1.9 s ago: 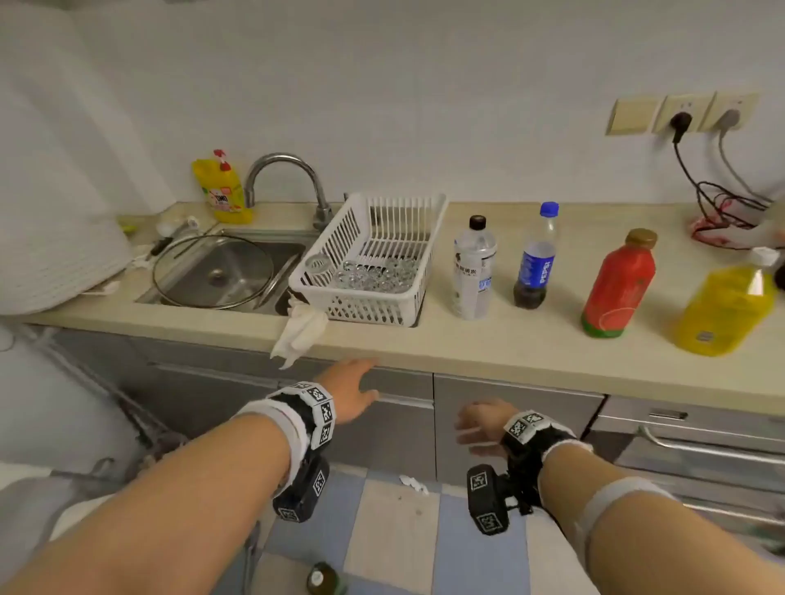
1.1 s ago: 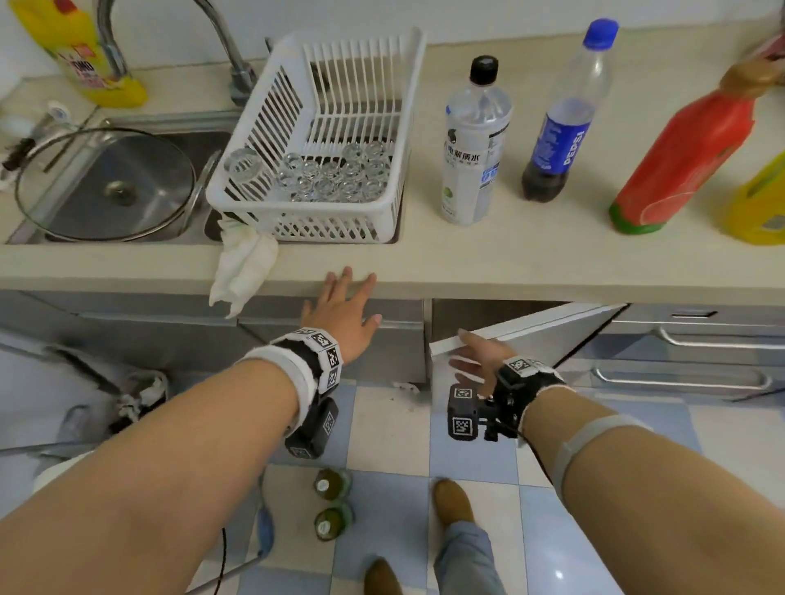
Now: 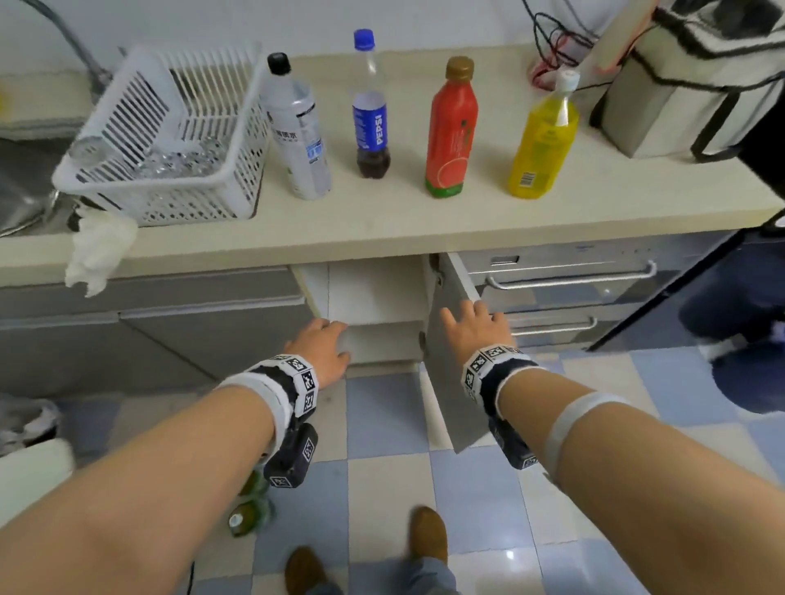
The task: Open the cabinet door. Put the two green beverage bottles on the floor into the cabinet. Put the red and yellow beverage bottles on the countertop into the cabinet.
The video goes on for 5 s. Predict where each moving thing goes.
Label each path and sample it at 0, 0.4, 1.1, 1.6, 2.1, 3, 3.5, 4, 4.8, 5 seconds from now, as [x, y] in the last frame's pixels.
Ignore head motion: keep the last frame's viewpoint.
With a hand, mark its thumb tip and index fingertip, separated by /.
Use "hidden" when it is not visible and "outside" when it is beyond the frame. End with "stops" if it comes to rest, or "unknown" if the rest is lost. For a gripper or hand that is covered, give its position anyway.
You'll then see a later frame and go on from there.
gray cabinet door: [454, 362] [421, 339] stops
green bottle with white cap: [248, 518] [248, 518] [248, 518] [237, 514] [231, 430] [352, 291] [370, 259] [365, 267] stops
green bottle with white cap: [253, 483] [253, 483] [253, 483] [248, 476] [294, 394] [392, 288] [404, 258] [399, 267] stops
left hand: [347, 353]/[345, 325] [174, 471]/[165, 446] [233, 562]/[208, 526] [244, 528]/[231, 507] [245, 447]/[227, 426] [371, 297]/[348, 288] [379, 266]/[367, 250] [372, 288]/[367, 265] [403, 192]/[385, 154] [441, 174]/[410, 115]
right hand: [466, 355]/[452, 311] [295, 408]/[290, 384] [252, 497]/[235, 464] [256, 487]/[232, 471] [283, 419]/[290, 376] [382, 306]/[397, 270] [404, 266]/[415, 244] [398, 283]/[406, 270] [467, 185]/[486, 173] [498, 170]/[551, 160]

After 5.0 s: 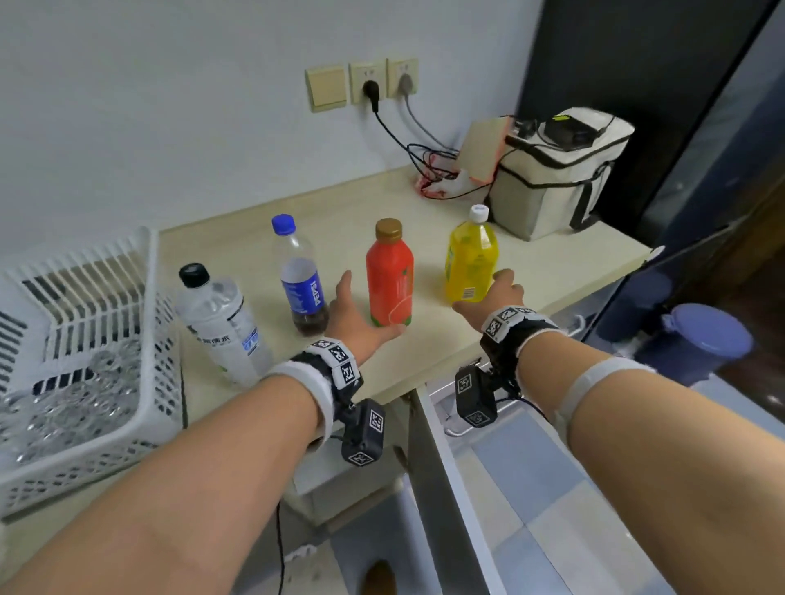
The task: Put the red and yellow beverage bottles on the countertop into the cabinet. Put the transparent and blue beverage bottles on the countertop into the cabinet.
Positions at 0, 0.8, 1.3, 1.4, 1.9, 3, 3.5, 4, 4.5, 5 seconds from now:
red bottle with gold cap: [389, 276] [367, 340] [309, 574] [308, 581] [320, 506] [339, 435] stops
yellow bottle with white cap: [471, 259] [459, 321] [390, 545] [395, 555] [374, 484] [371, 425] stops
transparent bottle with black cap: [226, 328] [226, 328] [226, 328] [226, 328] [226, 328] [226, 328] [226, 328] [229, 321] [257, 351] [299, 537]
Pepsi bottle with blue cap and label: [299, 278] [299, 278] [299, 278] [299, 278] [299, 278] [299, 278] [299, 278] [303, 275] [320, 318] [355, 470]
left hand: [405, 328]/[349, 276] [395, 362]/[350, 319] outside/[295, 537] outside/[295, 546] [342, 531]/[319, 493] [343, 458]/[331, 441] [268, 386]/[255, 383] [261, 338]/[198, 317] [280, 380]/[237, 351] [310, 591]/[293, 523]
right hand: [454, 305]/[495, 282] [439, 329]/[479, 323] [369, 557]/[421, 504] [372, 574]/[425, 518] [364, 505]/[397, 482] [369, 443]/[380, 449] [312, 355]/[324, 351] [290, 293]/[312, 266] [301, 341]/[329, 317] [323, 496]/[363, 460]

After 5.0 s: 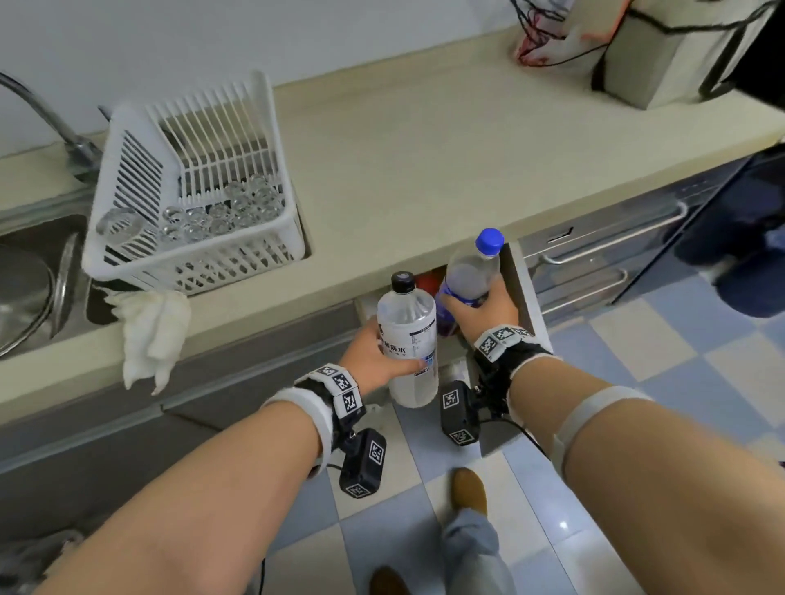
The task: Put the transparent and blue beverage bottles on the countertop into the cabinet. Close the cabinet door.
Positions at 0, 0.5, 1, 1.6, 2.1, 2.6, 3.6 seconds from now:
gray cabinet door: [525, 313] [525, 313] [525, 313] [525, 313] [525, 313] [502, 359] [473, 277]
transparent bottle with black cap: [408, 341] [401, 339] [389, 295] [387, 288] [387, 288] [387, 288] hidden
Pepsi bottle with blue cap and label: [467, 282] [471, 331] [441, 311] [403, 307] [387, 312] [387, 312] hidden
left hand: [428, 366]/[409, 322] [421, 357]/[393, 333] [407, 306]/[381, 301] [393, 361]/[396, 362] [376, 384]/[381, 384] [394, 359]/[400, 362] [324, 359]/[324, 357]
right hand: [440, 296]/[472, 279] [458, 344]/[475, 329] [431, 324]/[443, 308] [397, 321]/[405, 303] [392, 339]/[401, 338] [503, 343]/[526, 315] [391, 280]/[385, 286]

